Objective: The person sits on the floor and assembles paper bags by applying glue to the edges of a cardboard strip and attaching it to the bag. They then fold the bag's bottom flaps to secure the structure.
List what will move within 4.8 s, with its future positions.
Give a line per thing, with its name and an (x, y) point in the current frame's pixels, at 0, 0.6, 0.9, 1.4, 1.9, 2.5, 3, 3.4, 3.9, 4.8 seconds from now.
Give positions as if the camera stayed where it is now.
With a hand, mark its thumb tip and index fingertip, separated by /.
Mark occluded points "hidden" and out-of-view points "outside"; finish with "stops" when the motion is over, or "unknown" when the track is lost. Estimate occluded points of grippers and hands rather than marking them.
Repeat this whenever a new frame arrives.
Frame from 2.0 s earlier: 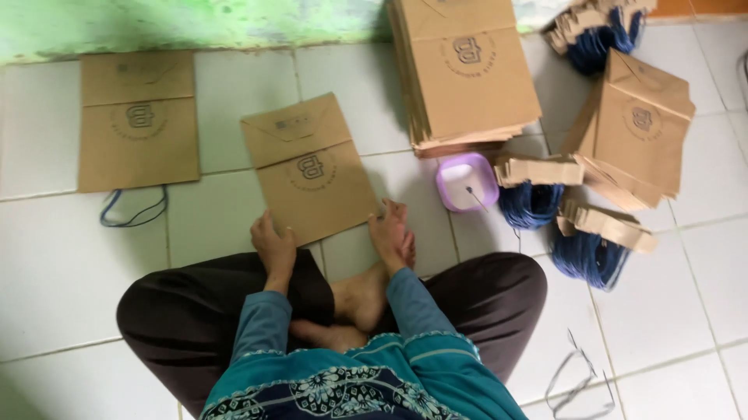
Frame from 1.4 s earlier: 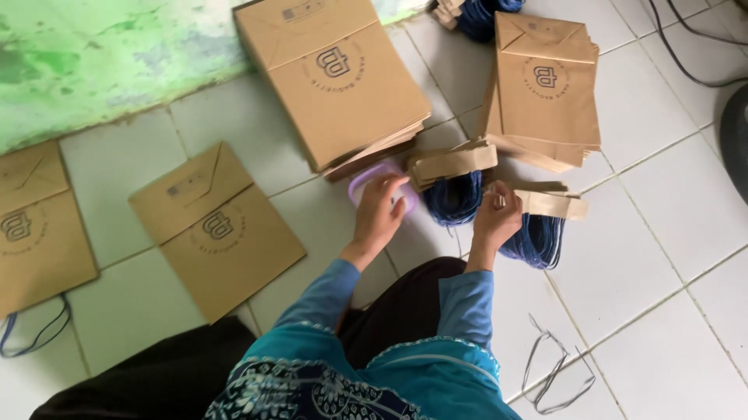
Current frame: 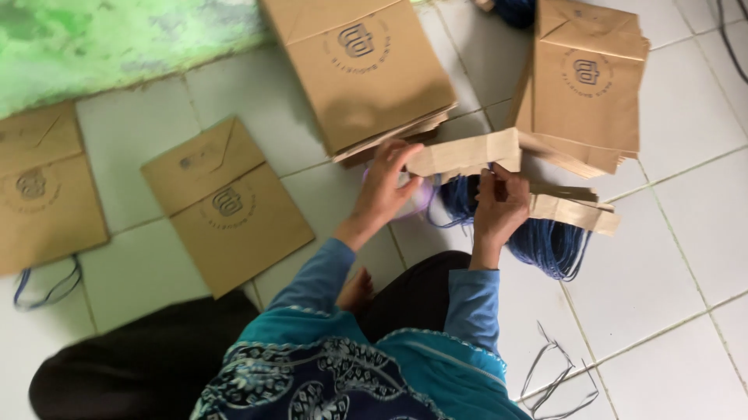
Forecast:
cardboard strip with blue cord handle: (464, 154) (289, 241) (269, 252) (273, 240) (301, 236) (329, 225) (283, 253) (280, 249) (271, 242) (280, 227)
cardboard strip with blue cord handle: (464, 156) (299, 234) (282, 242) (285, 232) (307, 231) (337, 225) (347, 218) stops
left hand: (418, 177)/(421, 144) (275, 244)/(277, 235) (257, 253)/(260, 242) (279, 230)/(290, 229) (304, 228)/(312, 231) (294, 240)/(288, 226) (288, 259)/(307, 250) (282, 259)/(293, 243) (270, 260)/(287, 241) (295, 241)/(310, 226)
right hand: (491, 173)/(500, 166) (321, 241)/(325, 222) (312, 234)/(309, 238) (321, 236)/(319, 238) (332, 263)/(332, 248) (363, 229)/(366, 228) (288, 292)/(288, 284) (422, 205)/(426, 200) (423, 204)/(423, 200) (410, 207)/(413, 206)

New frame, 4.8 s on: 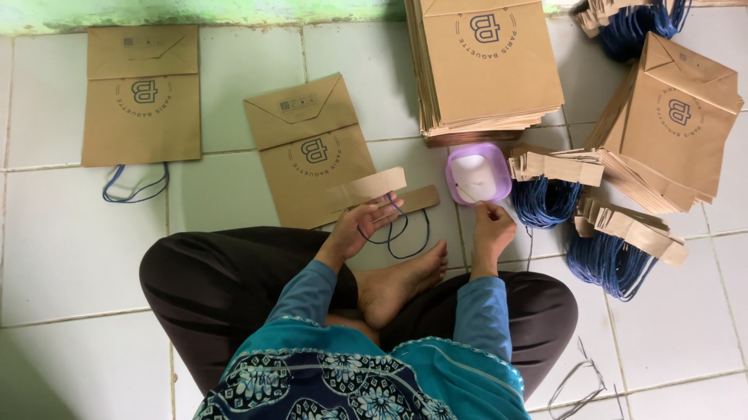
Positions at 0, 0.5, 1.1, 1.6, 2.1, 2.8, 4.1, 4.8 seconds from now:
cardboard strip with blue cord handle: (366, 189) (389, 171) (403, 177) (404, 177) (400, 175) stops
thin wooden glue brush: (471, 201) (464, 195) (453, 185) (458, 182) (429, 189) (421, 192) (417, 194) (441, 184)
left hand: (376, 206)/(392, 196) (393, 182)/(408, 184) (413, 187)/(428, 183) (412, 189)/(428, 185) (410, 192)/(424, 180) (407, 198)/(421, 176) stops
right hand: (478, 204)/(480, 204) (495, 208)/(496, 219) (465, 210)/(466, 210) (469, 207)/(471, 207) (443, 209)/(446, 212) (437, 215)/(438, 212) (433, 215)/(436, 212) (456, 210)/(458, 206)

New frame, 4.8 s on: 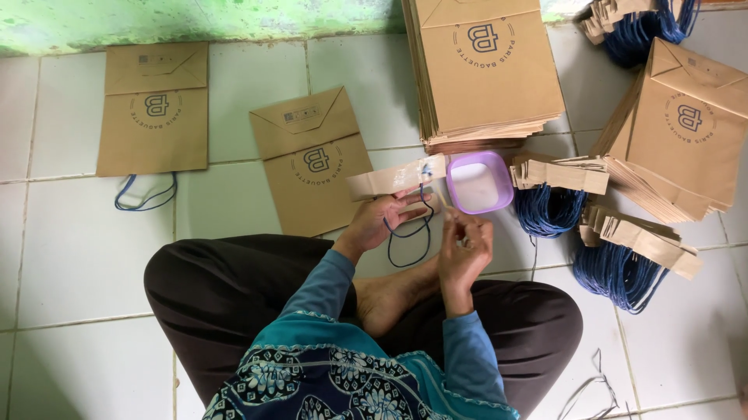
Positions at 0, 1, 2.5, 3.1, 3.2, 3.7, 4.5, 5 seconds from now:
cardboard strip with blue cord handle: (397, 177) (405, 180) (410, 168) (427, 170) (430, 171) stops
thin wooden glue brush: (437, 190) (435, 194) (472, 200) (448, 199) (416, 198) (450, 192) (452, 191) (419, 195)
left hand: (403, 206)/(421, 178) (425, 192)/(428, 178) (423, 180)/(424, 171) (438, 182)/(439, 175) (444, 185)/(446, 185) (442, 187)/(451, 178) (438, 187)/(450, 183) (450, 182)/(454, 180)
right hand: (452, 215)/(454, 211) (446, 221)/(445, 215) (479, 212)/(481, 209) (461, 222)/(458, 227) (434, 224)/(434, 220) (460, 216)/(461, 210) (462, 213)/(464, 207) (434, 216)/(435, 210)

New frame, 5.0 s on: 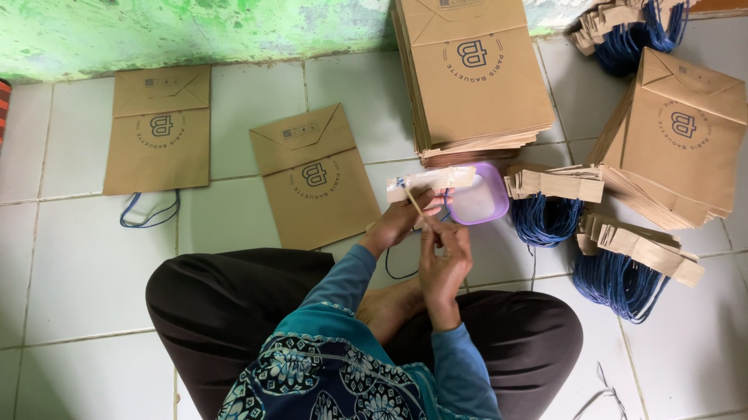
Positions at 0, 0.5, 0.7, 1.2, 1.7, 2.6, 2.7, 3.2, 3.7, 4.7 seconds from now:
thin wooden glue brush: (414, 203) (412, 205) (405, 206) (433, 203) (430, 201) (443, 197) (445, 197) (445, 197) (401, 211) (403, 200)
left hand: (444, 189)/(449, 188) (439, 195)/(446, 192) (452, 199)/(449, 195) (433, 195)/(438, 178) (433, 194)/(438, 175) (430, 203)/(443, 180) (430, 205)/(444, 179) (428, 206)/(441, 176) (424, 201)/(431, 192) (422, 207)/(423, 202)
right hand: (429, 223)/(429, 218) (424, 227)/(422, 224) (420, 227)/(419, 223) (441, 228)/(439, 218) (447, 223)/(448, 219) (460, 219)/(457, 213) (461, 221)/(457, 213) (460, 221)/(459, 215) (418, 229)/(415, 223) (416, 216)/(413, 211)

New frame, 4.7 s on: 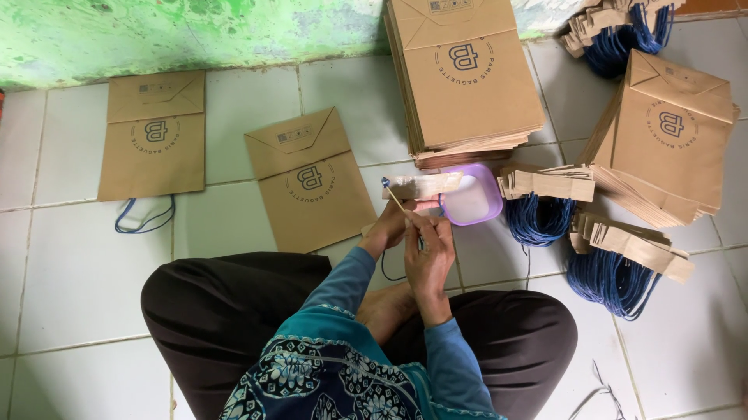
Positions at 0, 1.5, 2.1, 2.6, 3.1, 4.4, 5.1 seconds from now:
brown paper bag: (309, 180) (309, 180) (309, 180) (310, 166) (297, 157) (294, 171) (294, 168)
cardboard strip with blue cord handle: (422, 186) (401, 177) (390, 199) (459, 190) (425, 215) (336, 228) (332, 216)
thin wooden glue brush: (397, 202) (481, 195) (475, 200) stops
left hand: (417, 210)/(418, 205) (404, 203)/(422, 182) (398, 217)/(395, 210) (335, 229)/(334, 206) (330, 192)/(329, 195) (330, 203)/(337, 199) (336, 203)/(337, 207)
right hand: (411, 218)/(408, 213) (488, 210)/(493, 207) (415, 215)/(415, 215) (448, 225)/(446, 219) (425, 248)/(424, 240) (356, 245)/(363, 256) (356, 227)/(354, 236)

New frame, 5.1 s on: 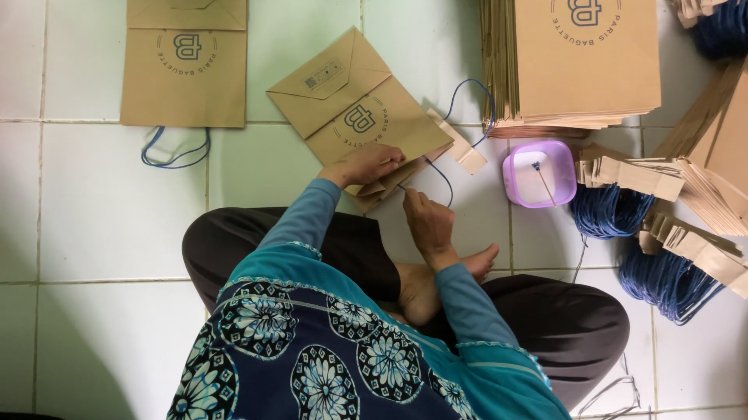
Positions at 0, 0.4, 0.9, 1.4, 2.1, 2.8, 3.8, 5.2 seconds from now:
right hand: (416, 194)/(413, 204) (410, 196)/(415, 194) (425, 185)/(426, 182) (429, 184)/(428, 180) (393, 198)/(391, 194) (392, 203)/(389, 197) (432, 184)/(428, 179) (394, 207)/(394, 201)

